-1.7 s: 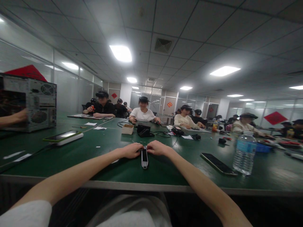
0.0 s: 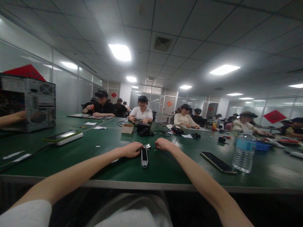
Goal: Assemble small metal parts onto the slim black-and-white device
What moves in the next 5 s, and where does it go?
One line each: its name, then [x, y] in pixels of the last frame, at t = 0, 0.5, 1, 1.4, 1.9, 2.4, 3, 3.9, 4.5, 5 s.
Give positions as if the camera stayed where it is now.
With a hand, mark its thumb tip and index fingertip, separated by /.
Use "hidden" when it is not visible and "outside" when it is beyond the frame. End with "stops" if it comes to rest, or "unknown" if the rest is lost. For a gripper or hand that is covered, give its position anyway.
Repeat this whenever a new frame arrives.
left hand: [139, 152]/[145, 149] [139, 147]/[142, 144] [141, 146]/[139, 147] [137, 148]/[135, 150] [137, 149]/[136, 151] [137, 150]/[137, 151] [138, 151]/[139, 150] [138, 151]/[139, 151] [138, 151]/[139, 151] [139, 152]/[140, 153]
right hand: [159, 148]/[156, 148] [148, 142]/[148, 143] [143, 145]/[144, 144] [152, 147]/[150, 147] [150, 150]/[149, 151] [150, 150]/[149, 151] [152, 146]/[151, 147] [151, 147]/[147, 147] [156, 144]/[153, 145] [151, 148]/[146, 146]

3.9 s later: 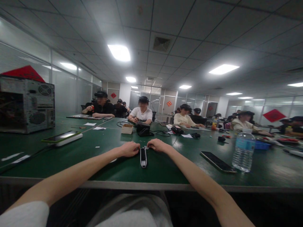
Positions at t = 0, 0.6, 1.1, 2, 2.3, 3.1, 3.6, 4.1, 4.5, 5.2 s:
right hand: [150, 147]/[147, 148] [156, 144]/[152, 145] [151, 148]/[146, 146] [151, 151]/[149, 152] [153, 152]/[151, 152] [143, 149]/[144, 148] stops

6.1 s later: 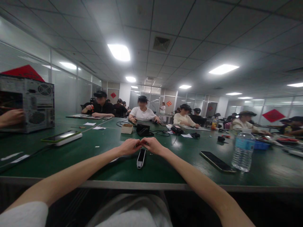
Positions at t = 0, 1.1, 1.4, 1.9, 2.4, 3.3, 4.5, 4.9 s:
left hand: [141, 146]/[139, 146] [139, 147]/[139, 147] [140, 146]/[140, 146] [137, 147]/[136, 147] [137, 149]/[136, 150] stops
right hand: [143, 145]/[140, 144] [143, 145]/[140, 145] [143, 144]/[140, 144] [144, 147]/[143, 147] [148, 152]/[147, 152] [146, 154]/[146, 152] [148, 153]/[147, 152] [150, 155]/[149, 154]

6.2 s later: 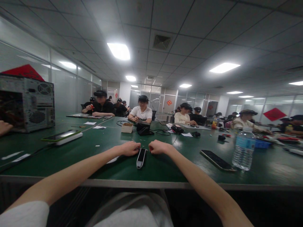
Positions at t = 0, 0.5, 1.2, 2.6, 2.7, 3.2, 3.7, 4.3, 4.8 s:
left hand: [138, 151]/[139, 150] [138, 151]/[139, 150] [138, 151]/[139, 150] [138, 151]/[139, 150] [138, 151]/[139, 151] [141, 146]/[141, 143] [142, 145]/[142, 143] [136, 147]/[137, 145] [136, 150]/[138, 149]
right hand: [154, 153]/[151, 153] [150, 154]/[149, 154] [154, 153]/[151, 153] [155, 151]/[153, 149] [155, 149]/[152, 148] [145, 143]/[144, 143] [145, 142]/[144, 142] [148, 144]/[146, 143] [151, 152]/[151, 152]

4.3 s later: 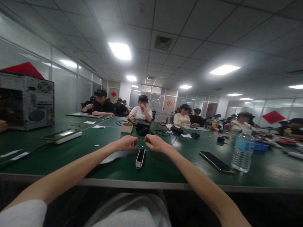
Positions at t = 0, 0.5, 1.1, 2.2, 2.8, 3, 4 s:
left hand: [135, 147]/[137, 145] [135, 150]/[137, 149] [135, 151]/[137, 149] [136, 151]/[137, 150] [137, 151]/[138, 151] [137, 151]/[138, 150] [135, 151]/[134, 151]
right hand: [148, 144]/[146, 143] [150, 152]/[150, 152] stops

